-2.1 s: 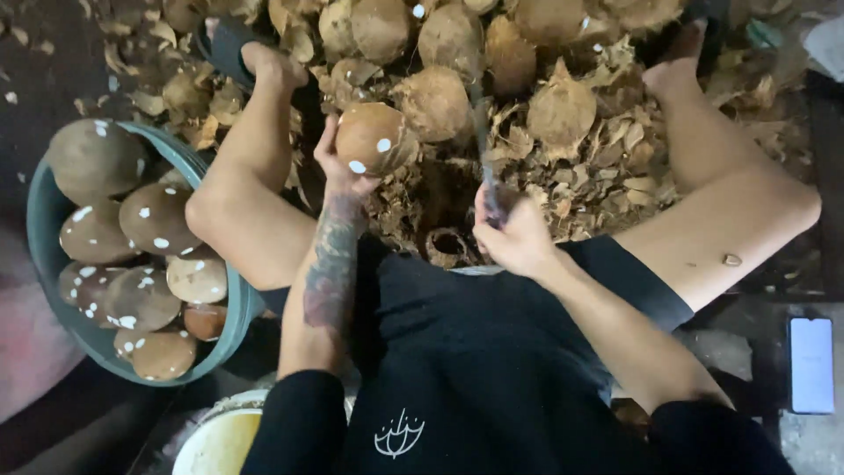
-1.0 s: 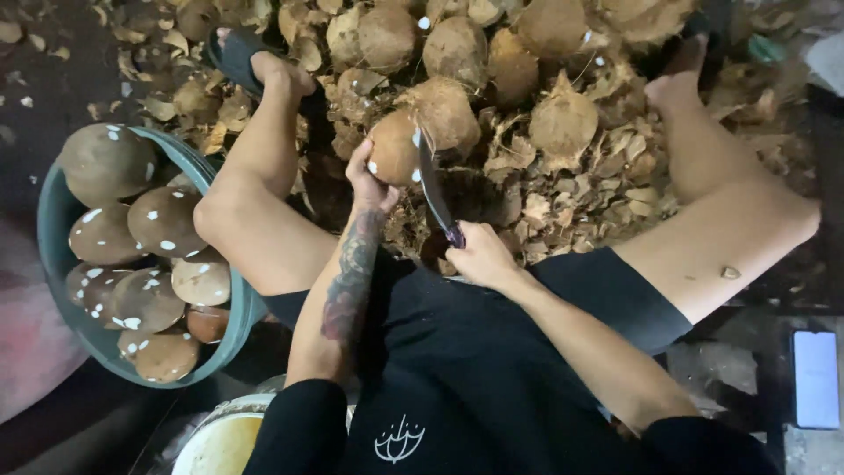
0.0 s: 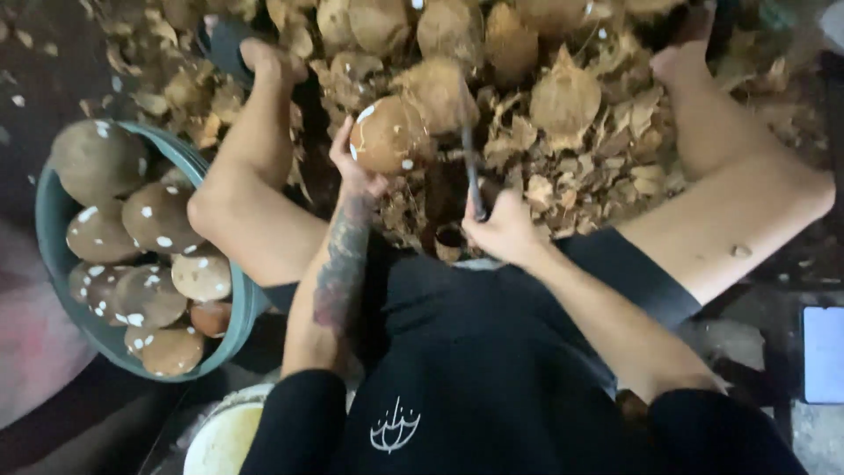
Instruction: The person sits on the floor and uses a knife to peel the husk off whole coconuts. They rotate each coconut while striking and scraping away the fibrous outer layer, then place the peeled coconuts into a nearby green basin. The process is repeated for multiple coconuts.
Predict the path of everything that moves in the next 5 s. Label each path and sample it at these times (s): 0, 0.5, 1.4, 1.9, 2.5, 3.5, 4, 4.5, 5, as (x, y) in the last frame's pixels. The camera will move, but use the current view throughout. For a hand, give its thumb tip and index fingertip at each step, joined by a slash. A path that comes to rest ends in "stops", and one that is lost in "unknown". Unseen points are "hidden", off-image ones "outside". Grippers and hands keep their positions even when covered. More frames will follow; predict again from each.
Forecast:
peeled brown coconut with white spots: (388, 136) (393, 140) (409, 149) (402, 149) (398, 146) (414, 156) (416, 165) (413, 163) (406, 149)
curved knife with purple handle: (471, 165) (466, 179) (455, 182) (490, 187) (472, 164) (449, 200) (451, 222) (474, 168) (458, 175)
left hand: (355, 124)/(389, 119) (355, 114)/(392, 108) (390, 127)/(409, 127) (369, 133)/(397, 108) (355, 115)/(398, 111) (404, 123)/(420, 131) (425, 126)/(423, 135) (390, 124)/(416, 127) (383, 117)/(401, 118)
right hand: (469, 232)/(476, 247) (476, 231)/(480, 223) (467, 231)/(473, 224) (484, 221)/(490, 225) (482, 214)/(488, 217) (476, 233)/(471, 205) (484, 239)/(480, 219) (480, 228)/(487, 223) (473, 226)/(476, 208)

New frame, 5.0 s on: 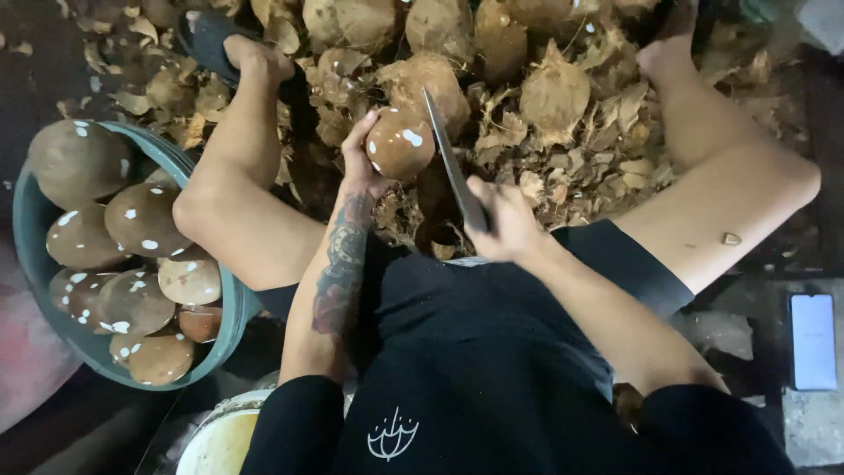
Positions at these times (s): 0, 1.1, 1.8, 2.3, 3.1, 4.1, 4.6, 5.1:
peeled brown coconut with white spots: (400, 144) (397, 139) (402, 137) (404, 138) (218, 159) (186, 356) (174, 361) (169, 365)
curved knife with purple handle: (454, 169) (434, 189) (443, 193) (508, 113) (358, 294) stops
left hand: (376, 112)/(394, 113) (369, 116)/(396, 116) (371, 116)/(393, 112) (371, 112)/(398, 110) (154, 178)/(189, 134) (154, 405)/(160, 367) (170, 373)/(139, 378) (161, 157)/(144, 146)
right hand: (469, 220)/(472, 202) (466, 245)/(470, 215) (469, 228)/(464, 198) (490, 165)/(514, 139) (256, 210)/(201, 110) (246, 341)/(169, 336) (215, 330)/(155, 317) unknown

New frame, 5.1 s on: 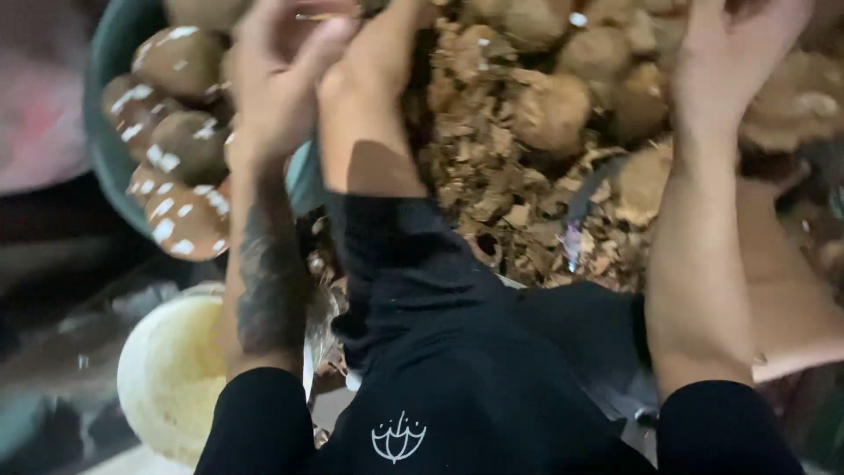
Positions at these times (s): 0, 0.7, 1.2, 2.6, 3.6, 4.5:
curved knife with purple handle: (583, 205) (577, 198) (623, 167) hidden hidden (584, 164)
fibrous husked coconut: (549, 111) (542, 107) (486, 118) (512, 130) (547, 176) (502, 105)
left hand: (344, 31)/(336, 12) (548, 114)/(528, 75) (443, 69)/(493, 76) (480, 102)/(508, 105) (546, 160)/(577, 146) (548, 118)/(580, 131)

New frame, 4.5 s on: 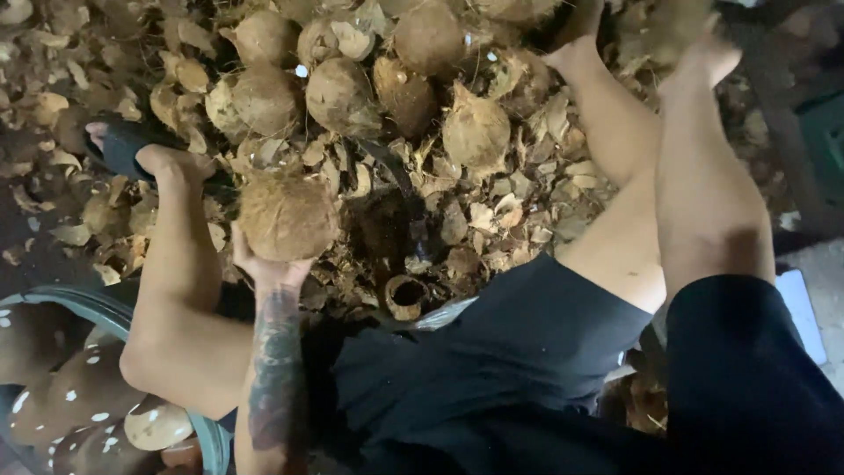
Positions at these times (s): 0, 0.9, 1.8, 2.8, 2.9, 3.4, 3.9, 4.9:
curved knife with purple handle: (402, 185) (419, 196) (362, 306) (464, 403) (363, 277) (334, 375) (358, 273) (336, 344)
fibrous husked coconut: (287, 216) (320, 225) (322, 224) (319, 223) (319, 223) (323, 221) (324, 216) (309, 216)
left hand: (336, 185)/(376, 163) (268, 226)/(304, 202) (278, 229)/(301, 207) (270, 225)/(304, 202) (282, 221)/(311, 200) (281, 219)/(314, 191) (277, 212)/(312, 190) (259, 224)/(294, 197)
right hand: (696, 31)/(693, 25) (432, 207)/(433, 218) (425, 308)/(427, 308) (412, 319)/(419, 311) (422, 283)/(427, 278) (403, 389)/(409, 387) (416, 296)/(421, 300) (400, 382)/(405, 380)

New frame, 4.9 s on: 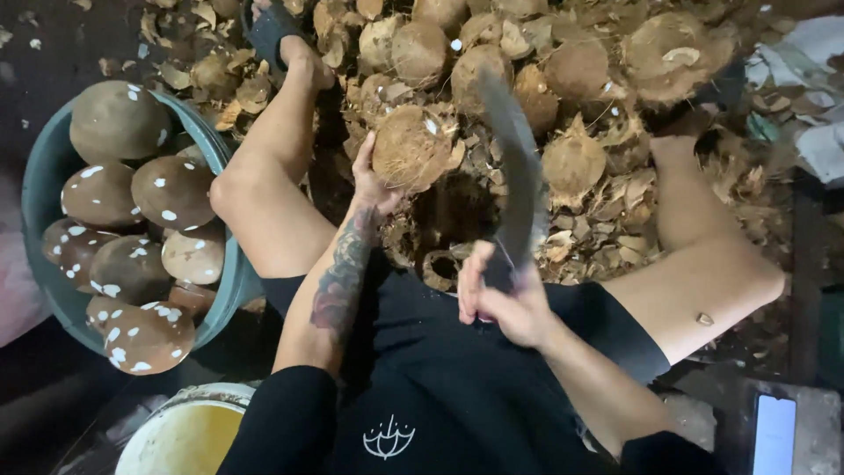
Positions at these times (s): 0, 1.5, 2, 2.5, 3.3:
curved knife with purple handle: (517, 185) (474, 225) (484, 194) (450, 202) (460, 199)
left hand: (373, 130)/(405, 127) (370, 130)/(408, 132) (373, 139)/(405, 139) (396, 141)/(415, 131) (388, 134)/(411, 138)
right hand: (465, 293)/(470, 293) (471, 254)/(473, 264) (466, 225)/(470, 237) (447, 269)/(450, 271) (469, 259)/(478, 262)

